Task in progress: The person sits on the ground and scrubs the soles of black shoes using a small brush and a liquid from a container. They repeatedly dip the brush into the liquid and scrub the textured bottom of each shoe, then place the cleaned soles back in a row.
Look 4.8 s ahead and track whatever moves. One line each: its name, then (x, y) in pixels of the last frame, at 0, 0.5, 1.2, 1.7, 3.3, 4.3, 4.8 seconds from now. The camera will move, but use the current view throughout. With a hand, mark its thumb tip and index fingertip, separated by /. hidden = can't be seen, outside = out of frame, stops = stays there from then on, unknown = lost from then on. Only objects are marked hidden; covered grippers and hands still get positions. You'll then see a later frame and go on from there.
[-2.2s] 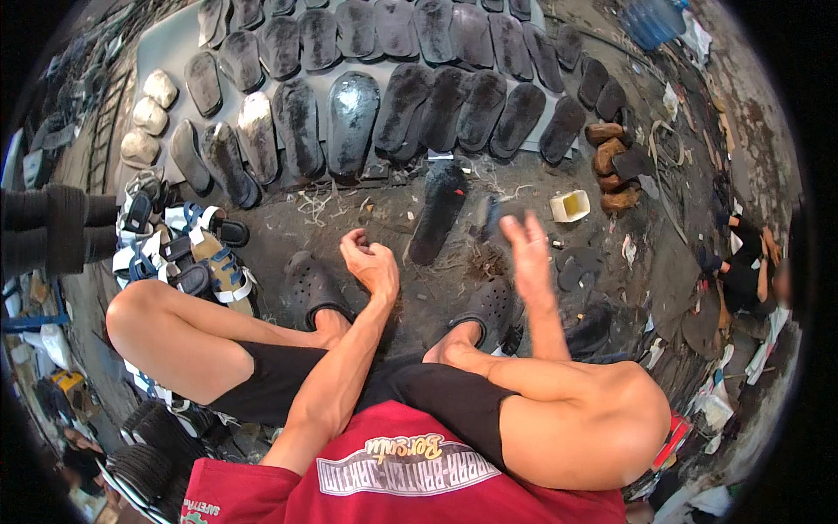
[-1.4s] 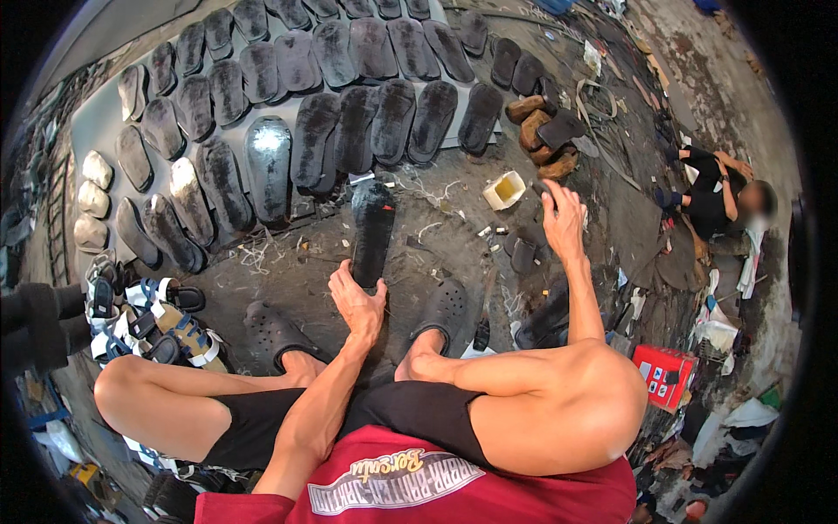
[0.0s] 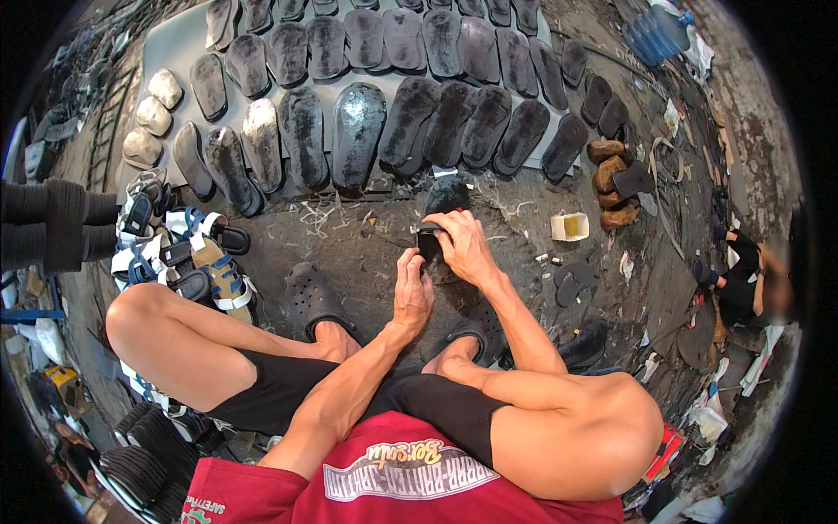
black sole with red mark: (443, 216) (442, 211) (439, 219) (438, 222) (201, 176) (195, 165) (195, 165)
small flat brush: (429, 241) (417, 249) (417, 250) (549, 231) (587, 246) (575, 244) (575, 244)
left hand: (423, 275)/(421, 255) (423, 270)/(406, 252) (392, 271)/(373, 252) (427, 268)/(403, 237) (151, 115)/(151, 122) (159, 58)/(163, 55) (152, 30)/(163, 43)
right hand: (440, 234)/(430, 222) (435, 234)/(422, 224) (433, 248)/(434, 234) (561, 234)/(558, 224) (583, 237)/(580, 234) (546, 313)/(543, 313) (544, 331)/(546, 327)

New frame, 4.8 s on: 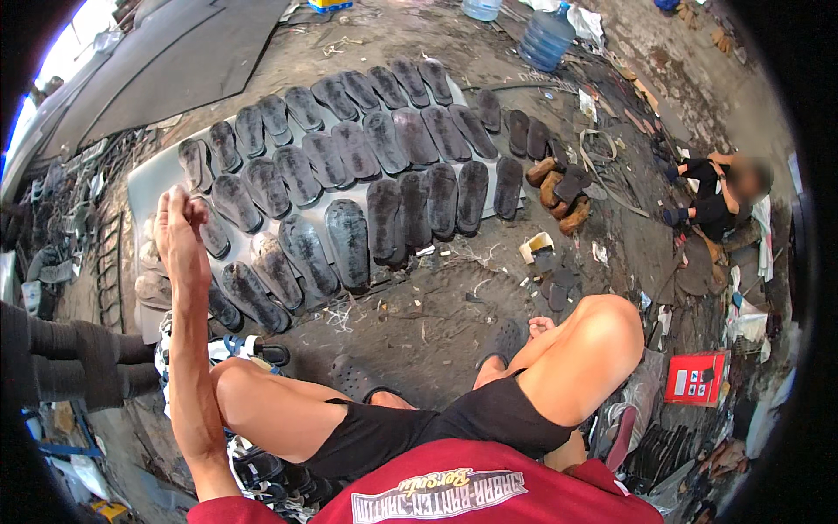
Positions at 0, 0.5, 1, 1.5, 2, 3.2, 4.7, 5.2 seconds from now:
black wavy-tread outsole: (473, 131) (473, 131) (473, 131) (473, 131) (473, 131) (463, 134) (477, 167) (508, 231)
smooth black sandal footbed: hidden hidden hidden hidden hidden hidden (420, 159) (483, 228)
left hand: (173, 187)/(186, 198) (211, 294)/(212, 295) (331, 362)/(337, 369) (383, 355)/(387, 360) (416, 370)/(418, 374) (314, 369)/(313, 365) (480, 192)/(506, 156) (493, 262)/(494, 205)
right hand: (550, 337)/(551, 333) (536, 325)/(538, 316) (523, 322)/(504, 316) (482, 303)/(469, 296) (454, 314)/(448, 311) (469, 164)/(478, 135) (518, 171)/(502, 158) (525, 196)/(520, 185)

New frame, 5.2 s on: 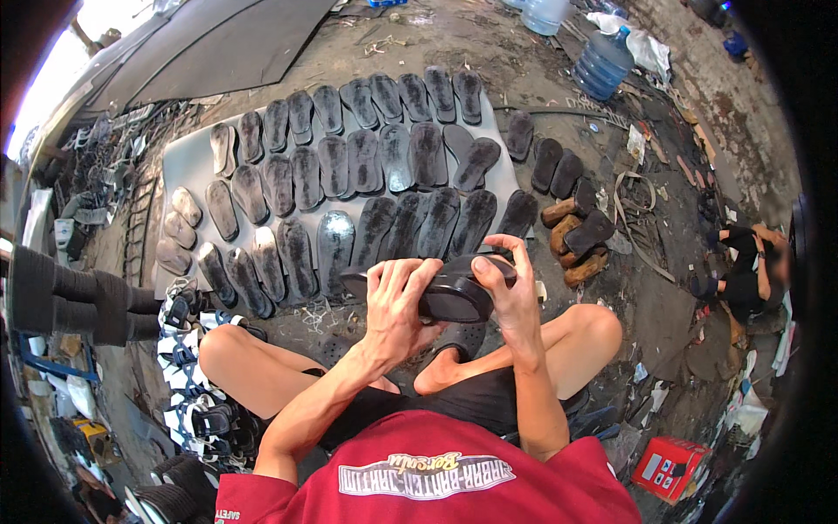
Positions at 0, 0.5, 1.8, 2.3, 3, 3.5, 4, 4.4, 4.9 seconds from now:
black wavy-tread outsole: (452, 291) (494, 247) (470, 262) (392, 300) (384, 299) (384, 297) (382, 294) (379, 298) (362, 297)
smooth black sandal footbed: (426, 282) (365, 288) (345, 279) (347, 293) (351, 306) (356, 307) (355, 303) (354, 303) (357, 285)
left hand: (438, 315)/(438, 262) (394, 304)/(379, 238) (274, 239)/(296, 194) (298, 267)/(336, 216) (313, 267)/(355, 212) (314, 266)/(360, 210) (328, 259)/(360, 217) (326, 254)/(355, 220) (248, 299)/(288, 231)
right hand: (473, 261)/(489, 240) (552, 216)/(498, 217) (520, 253)/(458, 258) (382, 367)/(403, 304) (379, 358)/(393, 301) (378, 354)/(391, 295) (380, 354)/(391, 292) (382, 357)/(410, 264) (466, 304)/(462, 287)

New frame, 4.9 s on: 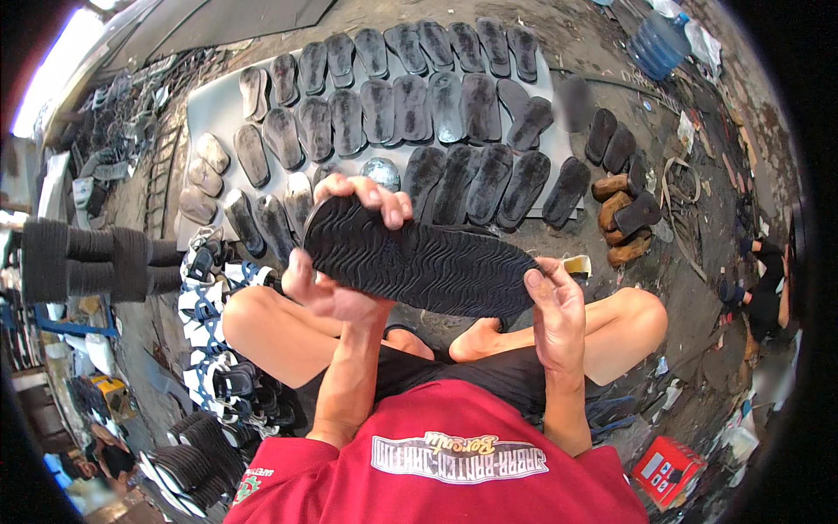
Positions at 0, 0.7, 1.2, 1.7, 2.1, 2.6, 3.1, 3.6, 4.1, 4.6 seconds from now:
black wavy-tread outsole: (422, 265) (411, 265) (486, 241) (538, 301) (539, 321) (520, 349) (520, 347) (477, 270) (460, 254) (435, 205)
smooth black sandal footbed: (418, 251) (429, 220) (489, 236) (533, 250) (535, 257) (529, 271) (532, 277) hidden hidden hidden
left hand: (285, 267)/(338, 184) (254, 292)/(299, 210) (372, 222)/(438, 206) (496, 260)/(550, 320) (493, 285)/(557, 331) (491, 289)/(551, 277) (487, 295)/(539, 275) (461, 187)/(457, 223) (419, 191)/(433, 225) (400, 203)/(425, 213)
right hand: (528, 279)/(523, 259) (536, 263)/(533, 265) (584, 201)/(570, 209) (603, 231)/(596, 234) (580, 268)/(587, 254) (548, 311)/(577, 287) (555, 292)/(569, 268) (503, 196)/(499, 224) (504, 191)/(491, 209) (486, 209)/(473, 223)

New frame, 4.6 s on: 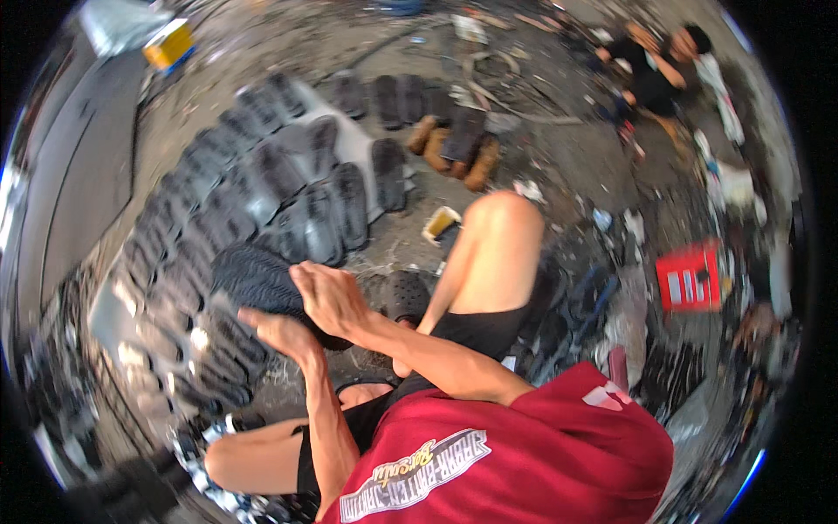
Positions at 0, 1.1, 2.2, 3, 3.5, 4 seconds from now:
black wavy-tread outsole: (272, 288) (336, 176) hidden hidden hidden hidden
black wavy-tread outsole: (321, 145) (321, 145) (321, 145) (329, 137) (293, 143) (314, 273)
smooth black sandal footbed: (293, 139) (293, 139) (293, 139) (293, 139) (283, 144) (282, 279)
left hand: (249, 307)/(280, 295) (303, 216)/(317, 207) (292, 294)/(310, 313) (314, 292)/(301, 286) (313, 252)/(284, 217) (326, 287)/(288, 258)
right hand: (300, 264)/(309, 277) (360, 207)/(350, 174) (420, 134)/(424, 122) (317, 173)/(324, 137) (307, 164)/(313, 151) (362, 281)/(333, 257)

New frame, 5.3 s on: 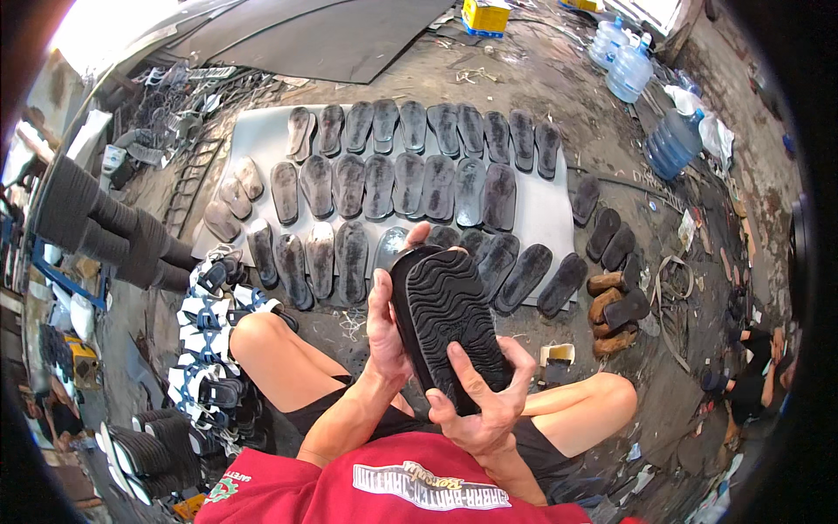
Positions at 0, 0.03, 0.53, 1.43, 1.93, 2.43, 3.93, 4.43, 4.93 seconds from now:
black wavy-tread outsole: (456, 327) (453, 329) (450, 322) (445, 320) (426, 303) (529, 352) (513, 381) (510, 380) (498, 328)
smooth black sandal footbed: (406, 317) (405, 318) (416, 325) (417, 327) (482, 318) (533, 308) (517, 320) (512, 326) (491, 268)
left hand: (362, 268)/(416, 226) (364, 269)/(419, 226) (390, 267)/(444, 230) (390, 265)/(444, 231) (357, 257)/(375, 208) (465, 316)/(507, 333) (464, 323)/(542, 326) (459, 335)/(531, 325) (457, 249)/(471, 278)
right hand: (427, 394)/(454, 348) (423, 394)/(450, 349) (426, 385)/(450, 337) (426, 382)/(449, 333) (477, 356)/(492, 314) (586, 309)/(580, 314) (516, 358)/(548, 336) (512, 350)/(575, 319) (515, 270)/(511, 294)

